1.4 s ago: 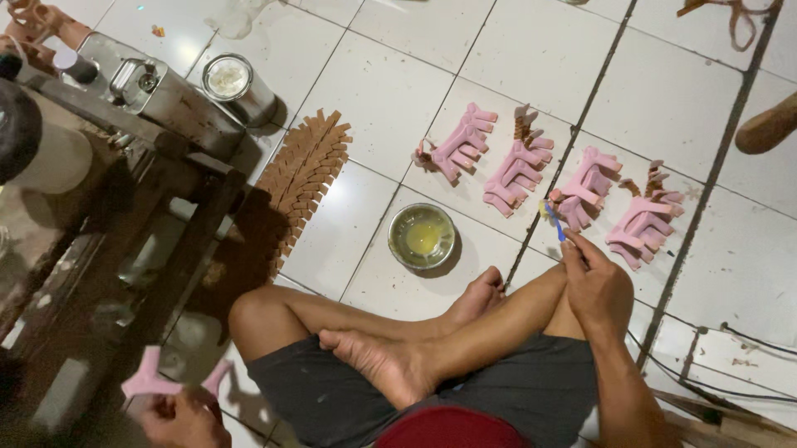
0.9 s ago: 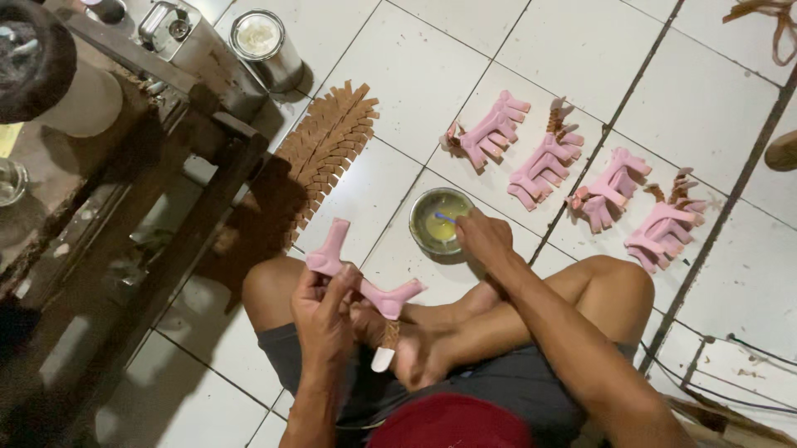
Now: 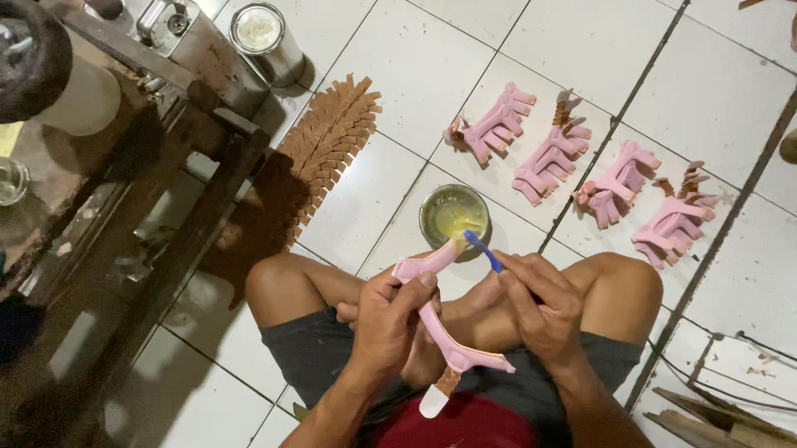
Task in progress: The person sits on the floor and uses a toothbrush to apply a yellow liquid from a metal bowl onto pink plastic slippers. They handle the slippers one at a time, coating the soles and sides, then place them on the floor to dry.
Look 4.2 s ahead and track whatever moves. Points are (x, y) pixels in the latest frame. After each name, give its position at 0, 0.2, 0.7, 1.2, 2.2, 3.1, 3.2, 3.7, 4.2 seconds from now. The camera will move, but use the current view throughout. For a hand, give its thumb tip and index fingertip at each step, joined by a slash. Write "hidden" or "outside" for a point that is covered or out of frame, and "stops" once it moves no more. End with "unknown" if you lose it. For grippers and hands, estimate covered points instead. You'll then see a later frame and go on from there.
pink slipper strap piece: (431, 319) (430, 320) (421, 306) (421, 319) (402, 281) (381, 268) (381, 259) (408, 170) (475, 92)
blue toothbrush: (486, 251) (484, 260) (542, 262) (481, 260) (498, 252) (542, 220) (565, 215) (612, 228) (593, 233)
left hand: (426, 274)/(443, 263) (426, 274)/(442, 258) (408, 259)/(424, 242) (417, 275)/(433, 254) (441, 289)/(448, 274) (421, 278)/(430, 259) (412, 273)/(424, 256) (406, 187)/(407, 193) (471, 95)/(465, 102)
right hand: (508, 278)/(503, 255) (508, 282)/(503, 259) (540, 294)/(513, 268) (499, 287)/(491, 261) (506, 283)/(496, 257) (551, 245)/(544, 230) (576, 239)/(569, 227) (616, 248)/(620, 237) (598, 252)/(600, 244)

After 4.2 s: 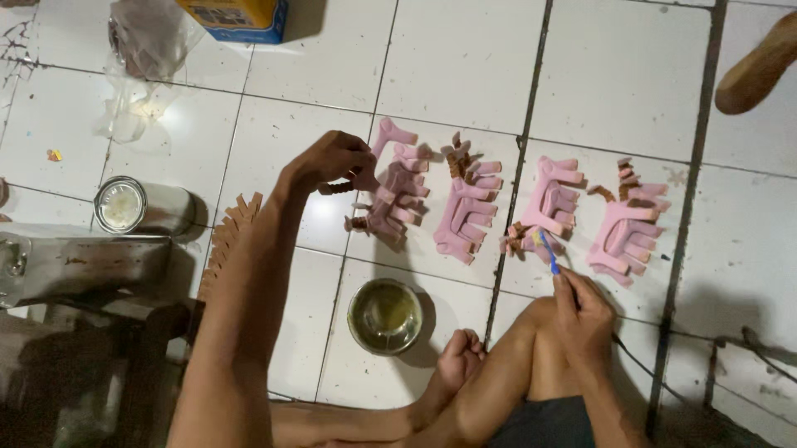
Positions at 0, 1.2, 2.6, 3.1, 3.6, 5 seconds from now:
pink slipper strap piece: (374, 156) (389, 175) hidden hidden hidden hidden
blue toothbrush: (550, 256) (555, 251) (479, 224) (449, 206) (367, 225) (334, 296)
metal bowl of yellow liquid: (385, 316) (385, 316) (385, 316) (375, 298) (328, 316) (322, 350)
left hand: (370, 160)/(370, 166) (341, 161)/(333, 147) outside outside outside outside
right hand: (561, 278)/(561, 265) (563, 274)/(565, 267) (467, 241)/(466, 211) (431, 227)/(432, 198) (359, 246)/(355, 230) (331, 317)/(327, 314)

